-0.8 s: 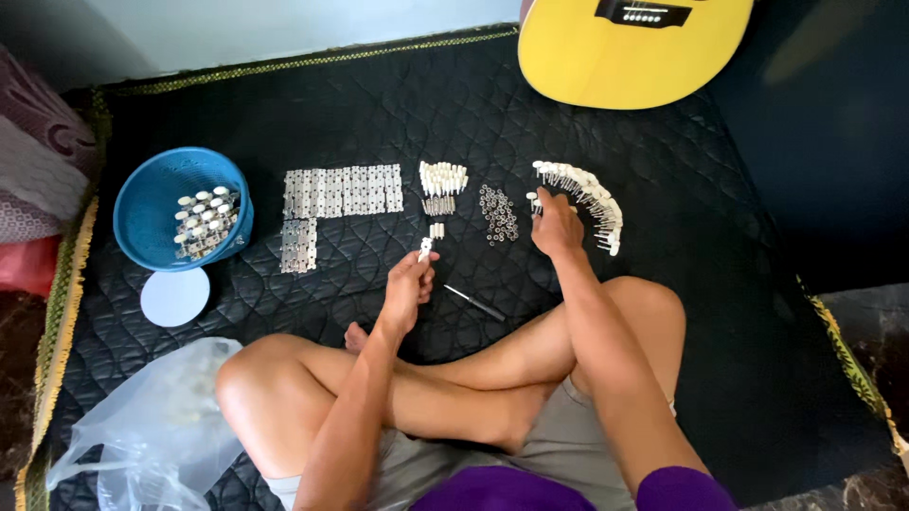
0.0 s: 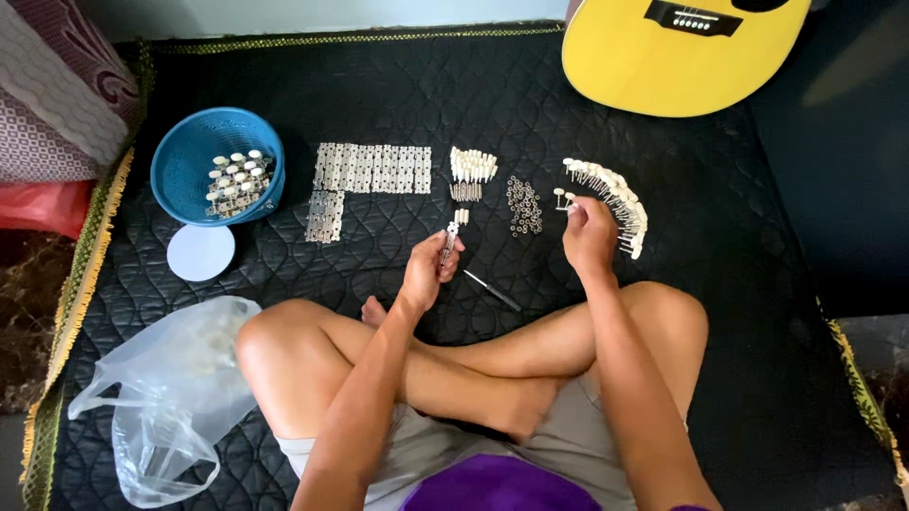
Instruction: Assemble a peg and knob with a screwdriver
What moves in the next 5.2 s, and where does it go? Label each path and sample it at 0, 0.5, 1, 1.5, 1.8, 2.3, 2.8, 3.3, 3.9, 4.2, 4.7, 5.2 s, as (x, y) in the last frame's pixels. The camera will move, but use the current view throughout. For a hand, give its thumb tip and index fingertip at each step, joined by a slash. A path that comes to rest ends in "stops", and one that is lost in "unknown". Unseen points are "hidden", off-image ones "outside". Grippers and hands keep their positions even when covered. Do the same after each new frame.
metal tuner base plate: (450, 236) (460, 245) (462, 245) (459, 245) (459, 248) (460, 245) (462, 246) (462, 248) (448, 230) (452, 230) (452, 235) (466, 248)
white tuner knob with metal shaft: (572, 207) (476, 254) (476, 253) (469, 251) (468, 256) (469, 255) (471, 257) (468, 260) (460, 235) (464, 232) (465, 241) (476, 255)
white cylindrical peg: (466, 216) (466, 216) (466, 216) (466, 216) (466, 216) (466, 216) (466, 216) (466, 216) (466, 216) (470, 219) (472, 234) (470, 245)
left hand: (443, 234)/(463, 245) (452, 243)/(469, 257) (455, 244)/(468, 258) (454, 241)/(464, 270) (453, 245)/(460, 273) (460, 242)/(463, 268) (461, 252)/(466, 274) (462, 249)/(467, 274) (444, 237)/(457, 240) (454, 235)/(461, 239) (450, 243)/(462, 242) (462, 255)/(465, 247)
right hand: (575, 208)/(575, 203) (479, 254)/(472, 244) (477, 252)/(470, 244) (475, 256)/(463, 252) (471, 257)/(466, 256) (468, 261)/(468, 249) (469, 256)/(470, 252) (475, 254)/(472, 270) (468, 226)/(471, 201) (469, 231)/(474, 214) (475, 235)/(479, 230) (469, 247)/(465, 238)

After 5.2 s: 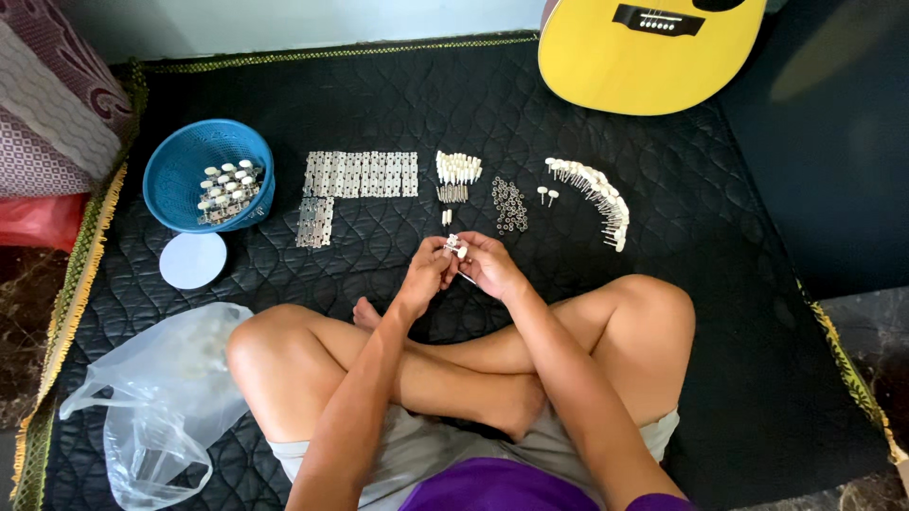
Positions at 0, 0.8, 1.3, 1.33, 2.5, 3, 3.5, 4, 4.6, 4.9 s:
metal tuner base plate: (452, 244) (453, 249) (448, 246) (449, 246) (453, 244) (460, 256) (457, 258) (458, 260) (461, 264) (461, 267)
white tuner knob with metal shaft: (462, 251) (464, 257) (459, 253) (460, 253) (463, 253) (469, 266) (468, 269) stops
small metal gear: hidden hidden (515, 227) (515, 227) (487, 230) (470, 253) (464, 253) (464, 257) stops
left hand: (448, 251)/(451, 244) (453, 258)/(462, 251) (445, 254)/(455, 247) (446, 254)/(456, 247) (450, 254)/(461, 247) (455, 260)/(466, 257) (455, 263)/(465, 257) (455, 264)/(463, 257) (458, 269)/(466, 263) (459, 272)/(469, 276)
right hand: (455, 244)/(451, 235) (452, 255)/(452, 242) (510, 229)/(511, 224) (512, 230)/(512, 226) (489, 229)/(487, 227) (472, 255)/(469, 252) (467, 255)/(462, 253) (467, 259)/(464, 252) (467, 260)/(467, 255) (465, 262)/(469, 259)

